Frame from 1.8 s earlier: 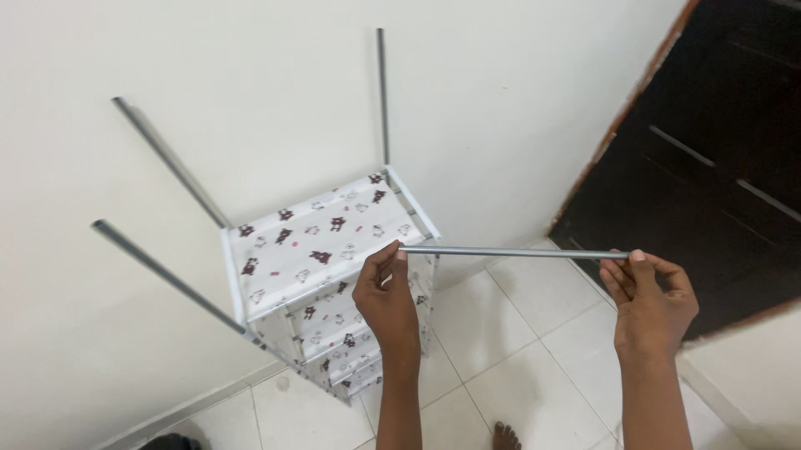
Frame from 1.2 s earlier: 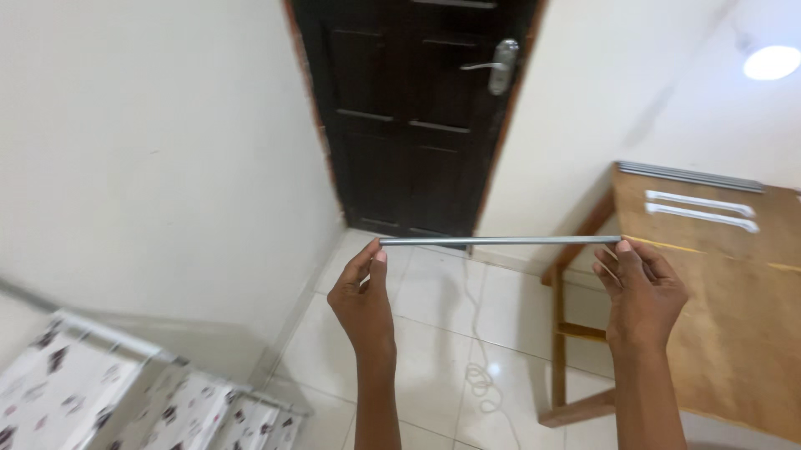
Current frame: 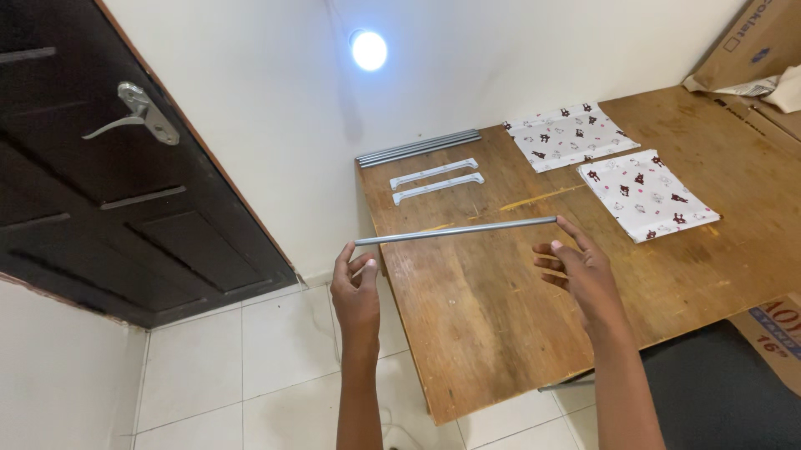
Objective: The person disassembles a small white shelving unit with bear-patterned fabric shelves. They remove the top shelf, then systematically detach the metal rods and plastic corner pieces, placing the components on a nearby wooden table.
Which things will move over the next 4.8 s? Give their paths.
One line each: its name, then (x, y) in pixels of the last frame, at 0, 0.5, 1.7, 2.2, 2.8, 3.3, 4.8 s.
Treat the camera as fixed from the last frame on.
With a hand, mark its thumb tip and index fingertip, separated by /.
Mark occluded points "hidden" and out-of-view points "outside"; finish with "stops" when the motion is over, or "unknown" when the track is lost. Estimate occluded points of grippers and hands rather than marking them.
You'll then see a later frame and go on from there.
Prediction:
gray metal rod: (456, 230) (454, 207) (448, 200) (448, 201) (454, 190) (448, 170) hidden
left hand: (370, 263)/(353, 242) (395, 229)/(387, 225) (395, 207)/(382, 204) (407, 200)/(394, 199) (406, 184)/(391, 182) (351, 191)/(343, 186) unknown
right hand: (557, 245)/(558, 220) (522, 201)/(520, 193) (501, 189)/(499, 181) (486, 184)/(484, 181) (493, 171)/(493, 164) (448, 138)/(473, 149) outside

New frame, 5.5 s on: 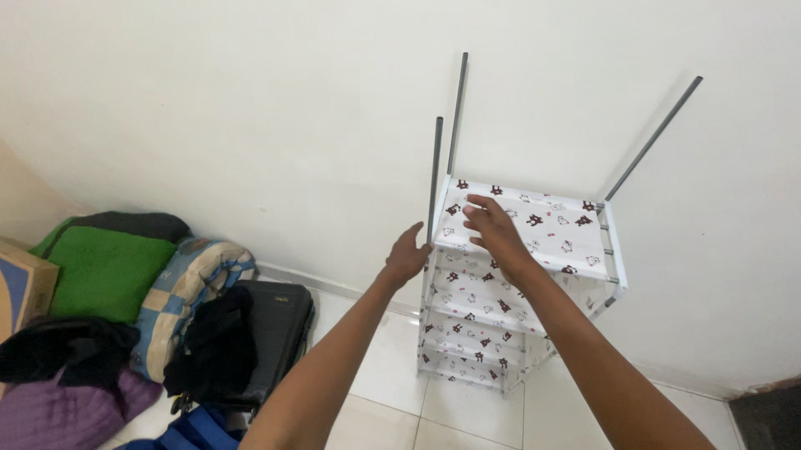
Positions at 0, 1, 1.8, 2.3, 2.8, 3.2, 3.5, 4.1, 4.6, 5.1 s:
gray metal rod: (434, 179) (439, 180) (440, 178) (487, 116) (518, 195) (565, 254) (651, 341) outside hidden hidden
left hand: (433, 243)/(420, 221) (433, 261)/(434, 240) (432, 259)/(434, 240) (439, 265)/(441, 245) (438, 195)/(446, 196) (482, 219)/(465, 205) (539, 253)/(541, 254) outside unknown
right hand: (470, 209)/(469, 201) (424, 181)/(432, 203) (427, 175)/(433, 195) (468, 107)/(480, 140) (570, 185)/(555, 190) (675, 304)/(691, 307) outside unknown

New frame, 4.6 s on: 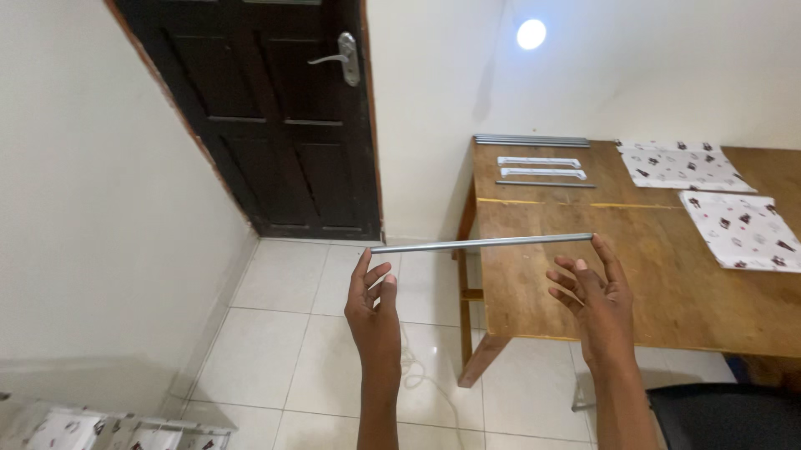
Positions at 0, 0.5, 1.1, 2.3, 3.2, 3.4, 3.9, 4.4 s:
gray metal rod: (482, 243) (567, 210) (579, 186) (540, 202) (537, 193) (537, 193) (537, 193) hidden
left hand: (390, 279)/(369, 252) (482, 215)/(471, 191) (517, 190)/(505, 175) (500, 207)/(486, 200) (516, 100)/(518, 97) (465, 104)/(457, 95) (250, 199)/(173, 190) outside
right hand: (582, 264)/(597, 238) (659, 249)/(679, 232) (653, 209)/(665, 197) (593, 207)/(593, 202) (571, 112)/(589, 125) (511, 111)/(522, 114) (358, 129)/(339, 115) (118, 219)/(103, 204)

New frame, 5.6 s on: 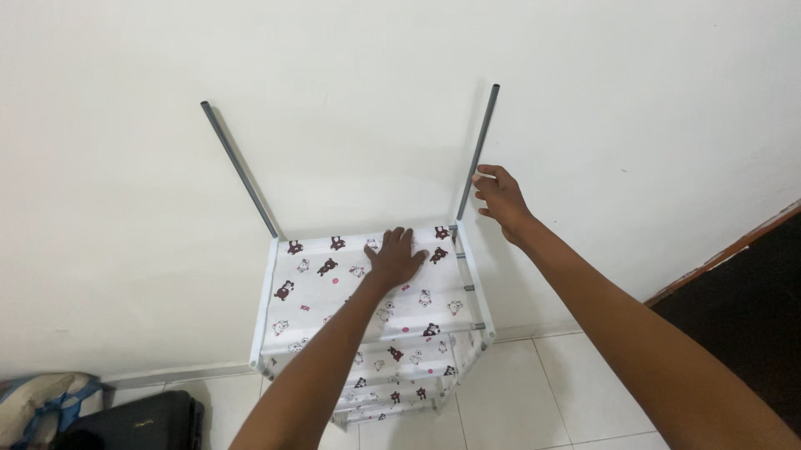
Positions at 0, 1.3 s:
left hand: (427, 253)/(409, 229) (445, 288)/(421, 240)
right hand: (474, 178)/(479, 172) (468, 149)/(479, 168)

